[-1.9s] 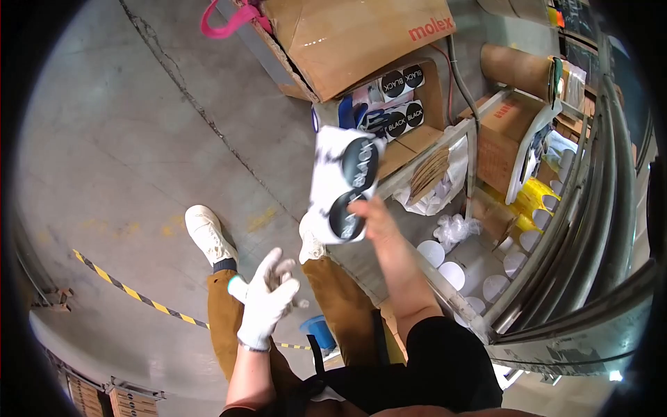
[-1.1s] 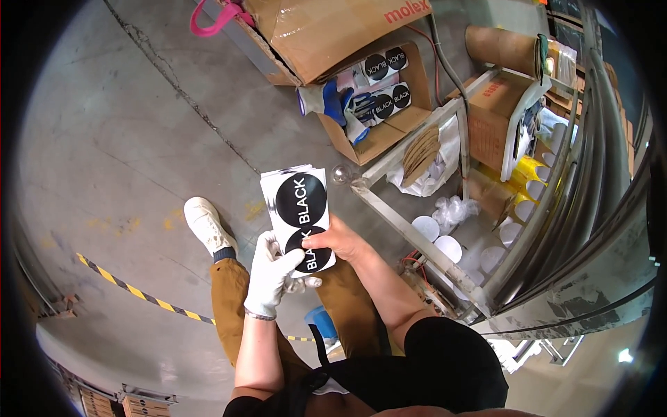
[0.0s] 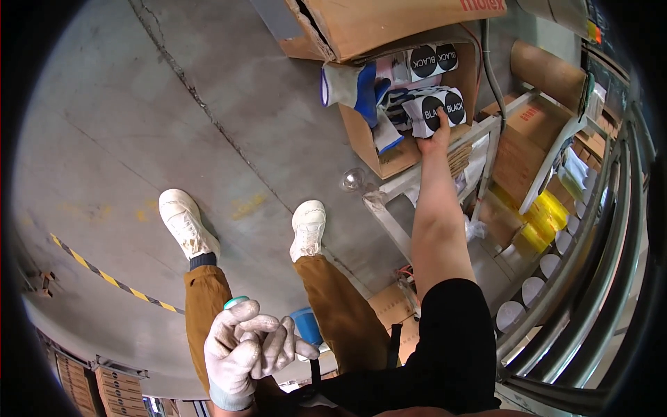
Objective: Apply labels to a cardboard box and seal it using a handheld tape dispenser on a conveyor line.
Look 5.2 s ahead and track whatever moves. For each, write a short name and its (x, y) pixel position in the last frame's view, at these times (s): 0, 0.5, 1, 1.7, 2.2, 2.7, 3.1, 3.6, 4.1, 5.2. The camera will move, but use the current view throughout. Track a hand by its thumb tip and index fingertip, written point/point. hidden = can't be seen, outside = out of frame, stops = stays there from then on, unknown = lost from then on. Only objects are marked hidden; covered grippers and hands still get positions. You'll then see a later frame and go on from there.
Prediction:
left hand: (252, 344)/(254, 307) (268, 338)/(269, 304) (253, 331)/(259, 300) (252, 330)/(256, 299) (255, 329)/(258, 297) (301, 314)/(312, 297) (262, 323)/(266, 329) outside/(398, 413) (426, 381)/(419, 376) (412, 380)/(407, 377)
right hand: (438, 107)/(433, 102) (440, 105)/(436, 118) (409, 75)/(431, 59) (428, 77)/(441, 64) (430, 66)/(447, 73) (314, 247)/(322, 239) (325, 370)/(330, 363) (320, 381)/(317, 377) (381, 373)/(377, 368) (395, 366)/(392, 363)

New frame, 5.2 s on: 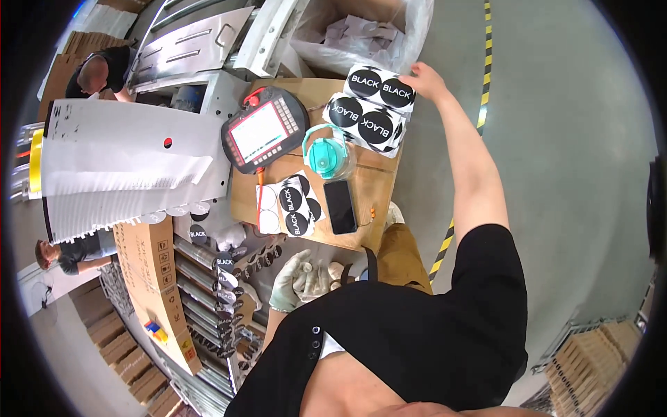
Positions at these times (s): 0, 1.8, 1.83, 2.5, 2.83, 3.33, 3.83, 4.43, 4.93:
stack of BLACK label sheets: (380, 88) (394, 127) (389, 140) (246, 347) (246, 368) (256, 359) (254, 357) (252, 348) (240, 365)
left hand: (295, 260)/(306, 255) (338, 224)/(343, 207) (339, 224)/(343, 204) (260, 350)/(241, 321) (250, 367)/(250, 341) (252, 359)/(258, 337) (258, 361)/(259, 333) (248, 366)/(247, 342) (240, 382)/(233, 362)
right hand: (400, 79)/(412, 65) (428, 121)/(398, 109) (421, 131)/(387, 121) (260, 337)/(248, 319) (254, 367)/(250, 344) (243, 373)/(225, 355) (227, 370)/(215, 353) (213, 351)/(216, 343) (211, 377)/(213, 370)

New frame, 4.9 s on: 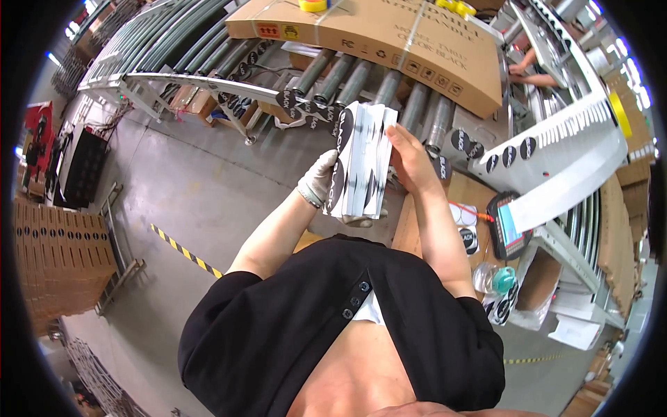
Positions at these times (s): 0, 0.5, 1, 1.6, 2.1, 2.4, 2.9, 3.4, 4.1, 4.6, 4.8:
stack of BLACK label sheets: (360, 162) (273, 129) (241, 129) (236, 127) (230, 130) (222, 132) (213, 125) (190, 106) (169, 98) (155, 92) (146, 91)
left hand: (331, 150)/(364, 151) (260, 126)/(287, 124) (227, 130)/(253, 123) (224, 129)/(242, 124) (215, 133)/(235, 129) (205, 134)/(226, 127) (197, 119)/(210, 119) (164, 103)/(166, 103) (147, 70)/(147, 77) (152, 95)/(154, 102) (142, 93)/(149, 100)
right hand: (389, 125)/(374, 119) (282, 107)/(283, 101) (255, 84)/(259, 87) (238, 113)/(238, 109) (247, 107)/(251, 105) (254, 110)/(263, 103) (222, 111)/(214, 119) (207, 93)/(195, 105) (178, 87)/(172, 99) (152, 82)/(155, 83) (141, 82)/(145, 83)

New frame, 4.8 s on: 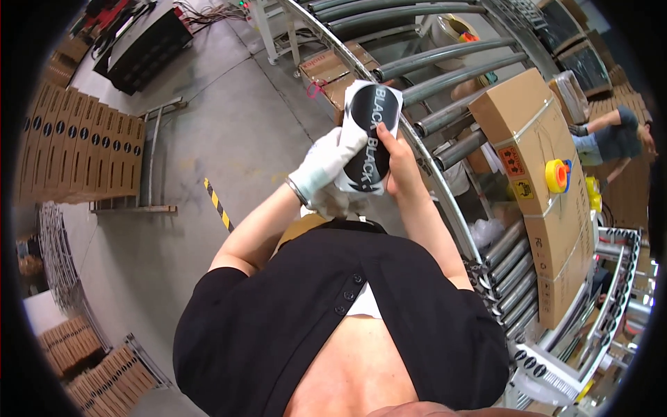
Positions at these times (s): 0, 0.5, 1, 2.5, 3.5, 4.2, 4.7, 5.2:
stack of BLACK label sheets: (370, 137) (342, 107) (358, 51) (357, 94) (331, 139) (407, 125) stops
left hand: (362, 138)/(354, 140) (322, 94)/(337, 99) (332, 52)/(342, 30) (332, 69)/(369, 80) (325, 118)/(326, 122) (299, 130)/(307, 135) (298, 128)/(306, 130) (303, 129)/(311, 130)
right hand: (381, 125)/(373, 117) (336, 85)/(336, 79) (399, 66)/(360, 43) (404, 41)/(386, 25) (337, 134)/(338, 133) (400, 121)/(401, 122) (401, 125)/(402, 127) (397, 118)/(399, 123)

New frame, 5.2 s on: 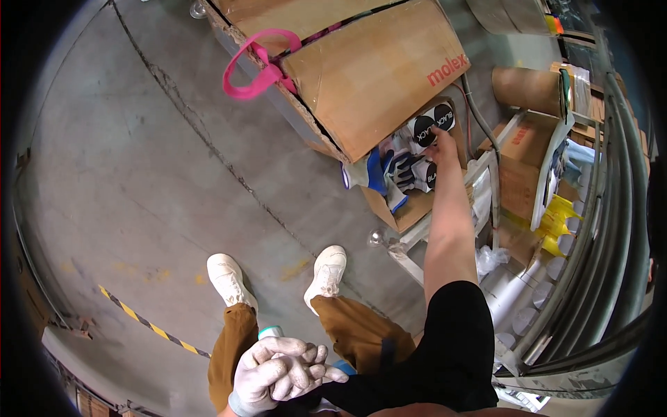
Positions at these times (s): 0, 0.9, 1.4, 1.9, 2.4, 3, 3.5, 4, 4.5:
stack of BLACK label sheets: (431, 124) (417, 131) (417, 131) hidden hidden hidden hidden hidden hidden
left hand: (279, 359)/(302, 345) (303, 357)/(324, 354) (292, 404)/(303, 403) outside outside (474, 414)/(466, 416) (468, 406)/(461, 408) (464, 400)/(457, 401) (463, 404)/(457, 405)
right hand: (431, 124)/(428, 128) (417, 178)/(407, 179) (355, 385)/(350, 385) (340, 409)/(337, 407) (367, 406)/(360, 405) (400, 410)/(397, 409) (429, 405)/(425, 401) (435, 395)/(433, 392) (440, 398)/(437, 395)

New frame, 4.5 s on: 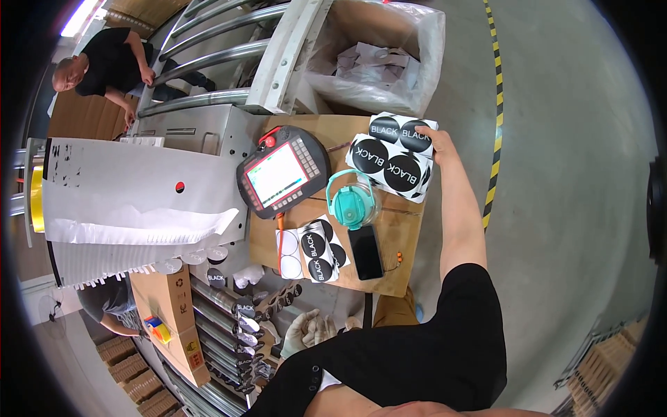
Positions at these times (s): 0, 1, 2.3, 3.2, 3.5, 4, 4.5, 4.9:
stack of BLACK label sheets: (401, 132) (197, 402) outside outside outside outside outside (266, 380)
left hand: (303, 315)/(318, 313) (226, 407)/(220, 360) outside outside outside outside outside (299, 407)/(301, 401)
right hand: (416, 129)/(416, 130) outside/(200, 406) outside outside outside outside (284, 416)/(285, 410) (265, 378)/(267, 373)

